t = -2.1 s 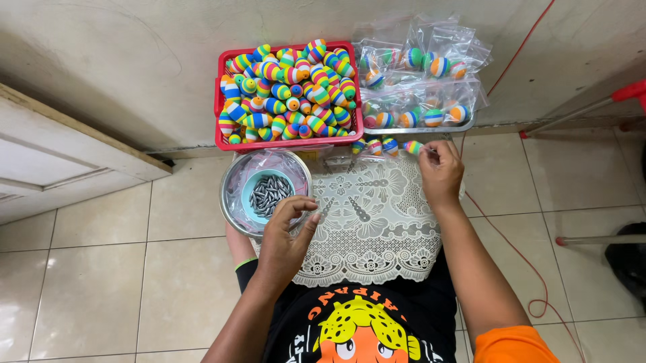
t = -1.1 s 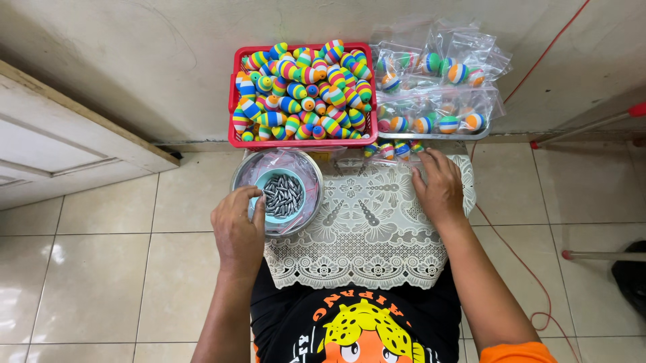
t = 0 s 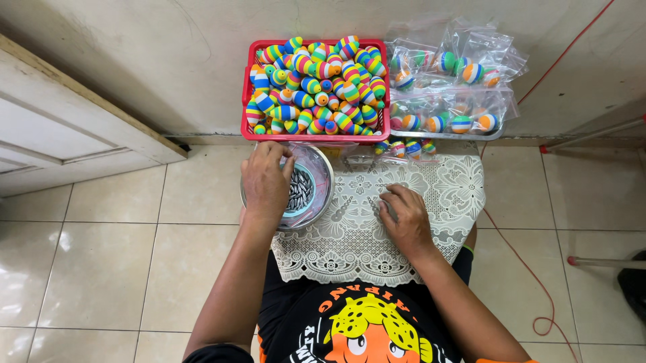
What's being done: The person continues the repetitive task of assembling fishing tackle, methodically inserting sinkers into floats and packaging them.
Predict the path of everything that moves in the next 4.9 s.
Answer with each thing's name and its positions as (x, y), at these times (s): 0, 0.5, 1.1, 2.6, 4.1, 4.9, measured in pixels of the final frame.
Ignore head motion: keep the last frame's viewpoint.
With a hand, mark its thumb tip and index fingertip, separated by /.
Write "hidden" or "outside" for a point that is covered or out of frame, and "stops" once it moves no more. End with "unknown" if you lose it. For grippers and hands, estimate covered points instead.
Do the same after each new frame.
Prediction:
small clear zip bag: (286, 160) (267, 161) (338, 192) (355, 203) (369, 213) (362, 214)
left hand: (293, 159)/(289, 158) (273, 146)/(269, 149) (320, 181)/(317, 183) (335, 206)/(319, 185) (375, 226)/(373, 189) (375, 227)/(371, 190)
right hand: (382, 201)/(381, 198) (383, 201)/(382, 200) (351, 200)/(348, 199) (379, 200)/(375, 204) (366, 232)/(378, 201) (359, 227)/(357, 220)

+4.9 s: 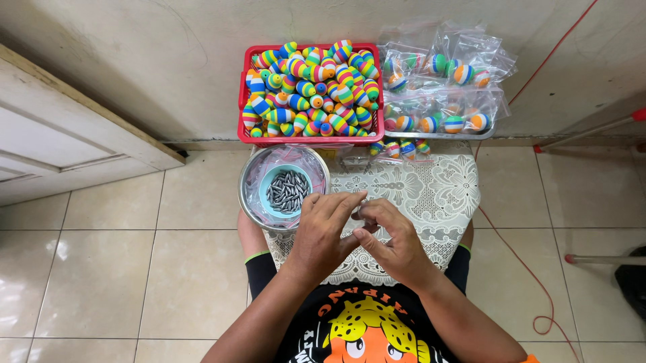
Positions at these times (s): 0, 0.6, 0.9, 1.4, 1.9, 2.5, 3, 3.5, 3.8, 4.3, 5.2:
small clear zip bag: (358, 214) (357, 216) (359, 217) (354, 218) (352, 218) (324, 217) (322, 222) (323, 221) (312, 202) (320, 192) (335, 196)
rainbow striped float: (344, 95) (344, 95) (344, 95) (344, 95) (344, 95) (344, 95) (344, 95) (341, 94) (341, 109) (339, 178) (325, 206)
left hand: (371, 227)/(367, 190) (368, 227)/(369, 196) (366, 228)/(370, 198) (360, 224)/(356, 199) (359, 224)/(354, 202) (342, 219)/(329, 198) (339, 225)/(325, 204) (342, 225)/(325, 203) (331, 204)/(315, 180) (340, 195)/(325, 166) (345, 204)/(343, 176)
right hand: (356, 226)/(354, 220) (361, 224)/(354, 219) (356, 224)/(357, 224) (356, 229)/(349, 223) (356, 227)/(348, 224) (374, 163)/(367, 161) (338, 109)/(349, 88) (340, 104)/(345, 84) (342, 117)/(347, 101) (346, 187)/(345, 169) (335, 202)/(338, 202)

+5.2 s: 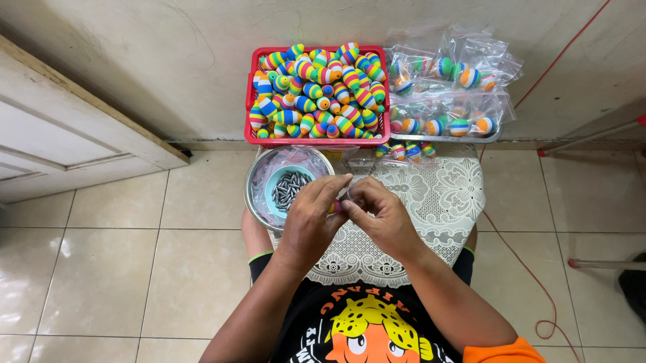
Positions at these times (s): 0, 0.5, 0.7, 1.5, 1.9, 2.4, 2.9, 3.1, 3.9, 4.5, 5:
small clear zip bag: (343, 197) (341, 193) (338, 198) (347, 202) (351, 202) (356, 207) (357, 209) (356, 210) (347, 212) (375, 230) (449, 176)
rainbow striped float: (335, 207) (327, 198) (325, 203) (335, 210) (348, 209) (354, 216) (355, 218) (355, 219) (344, 214) (373, 240) (445, 172)
left hand: (353, 204)/(352, 176) (340, 201)/(334, 183) (341, 204)/(334, 191) (346, 200)/(343, 196) (345, 196)/(350, 199) (357, 205)/(358, 205) (356, 205)/(355, 205) (356, 205)/(355, 207) (333, 199)/(337, 203) (375, 226)/(375, 221) (357, 225)/(356, 212)
right hand: (343, 203)/(346, 203) (353, 203)/(343, 204) (351, 206)/(345, 210) (361, 208)/(363, 201) (362, 204)/(360, 206) (356, 208)/(355, 207) (355, 212)/(355, 212) (360, 212)/(359, 213) (362, 219)/(363, 221) (371, 236)/(367, 231) (454, 177)/(455, 173)

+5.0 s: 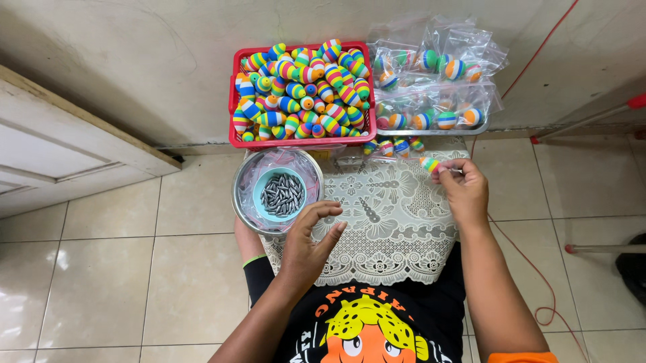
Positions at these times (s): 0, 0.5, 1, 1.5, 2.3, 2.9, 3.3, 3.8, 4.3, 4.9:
small clear zip bag: (435, 169) (438, 148) (429, 148) stops
rainbow striped float: (431, 165) (436, 144) (427, 144) stops
small clear zip bag: hidden hidden hidden hidden hidden (305, 190) (314, 191) (323, 197) (334, 216) (338, 209)
left hand: (343, 224)/(342, 211) (297, 205)/(297, 197) (259, 187)/(260, 186) (293, 181)/(291, 179) (305, 192)/(304, 195) (305, 190)/(303, 190) (317, 201)/(309, 193) (326, 204)/(317, 189) (336, 221)/(332, 210) (329, 208)/(337, 212)
right hand: (442, 170)/(443, 166) (443, 152)/(441, 149) (432, 159)/(443, 143) (418, 179)/(429, 165) (401, 196)/(403, 195) (354, 207)/(355, 199) (328, 210)/(319, 199) (329, 210)/(325, 199) (346, 223)/(345, 224) (347, 221)/(347, 210)

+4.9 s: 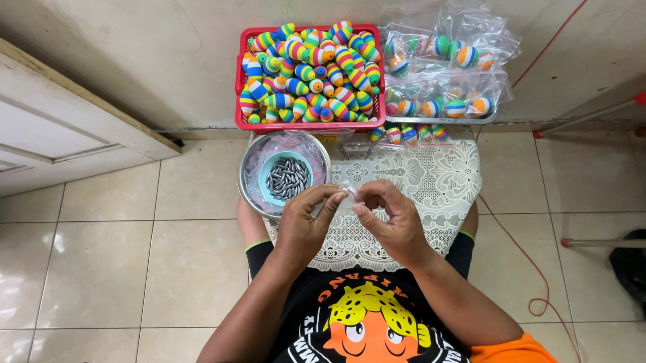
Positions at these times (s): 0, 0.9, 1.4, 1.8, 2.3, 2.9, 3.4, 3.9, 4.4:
small clear zip bag: (348, 195) (359, 201) (359, 199) (354, 206) (351, 205) (349, 207) (347, 209) (272, 190) (252, 180)
left hand: (340, 193)/(347, 197) (354, 205)/(353, 197) (359, 226)/(359, 181) (362, 218)/(359, 186) (360, 216)/(356, 185) (362, 217)/(360, 188) (357, 217)/(355, 190) (293, 188)/(281, 169) (259, 175)/(251, 163)
right hand: (357, 206)/(357, 196) (359, 220)/(364, 225) (359, 207)/(350, 212) (353, 210)/(352, 211) (353, 211)/(352, 206) (350, 217)/(348, 215) (347, 222)/(340, 208) (369, 190)/(364, 183) (271, 213)/(277, 206)

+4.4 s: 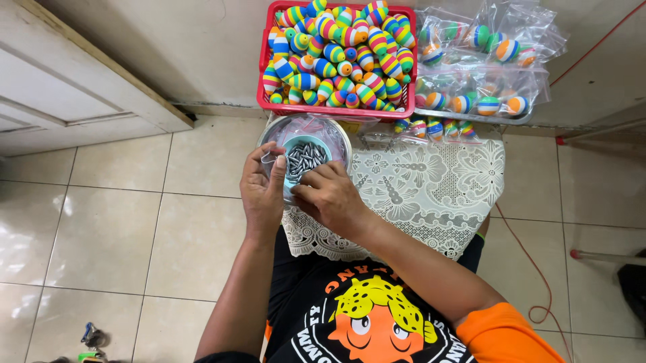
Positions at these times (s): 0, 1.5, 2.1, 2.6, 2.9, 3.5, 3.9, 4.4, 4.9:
small clear zip bag: (273, 161) (291, 168) (271, 169) (290, 170) (324, 177) (368, 206) (361, 202) stops
small clear zip bag: (292, 197) (372, 144) (310, 162) hidden hidden hidden hidden hidden hidden
rainbow striped float: (365, 96) (365, 96) (365, 96) (365, 96) (365, 96) (365, 96) (365, 96) (365, 96) (380, 89)
left hand: (281, 158)/(273, 144) (313, 164)/(294, 141) (293, 162)/(270, 142) (312, 168)/(290, 142) (346, 183)/(330, 153) (386, 213)/(380, 184) (379, 204)/(372, 181) (381, 207)/(373, 180) (380, 205)/(370, 176)
right hand: (289, 197)/(295, 191) (381, 148)/(382, 145) (317, 172)/(315, 166) (344, 173)/(344, 171) (382, 169)/(380, 171) (386, 134)/(390, 122) (366, 116)/(376, 94) (364, 110)/(376, 94) (380, 105)/(393, 93)

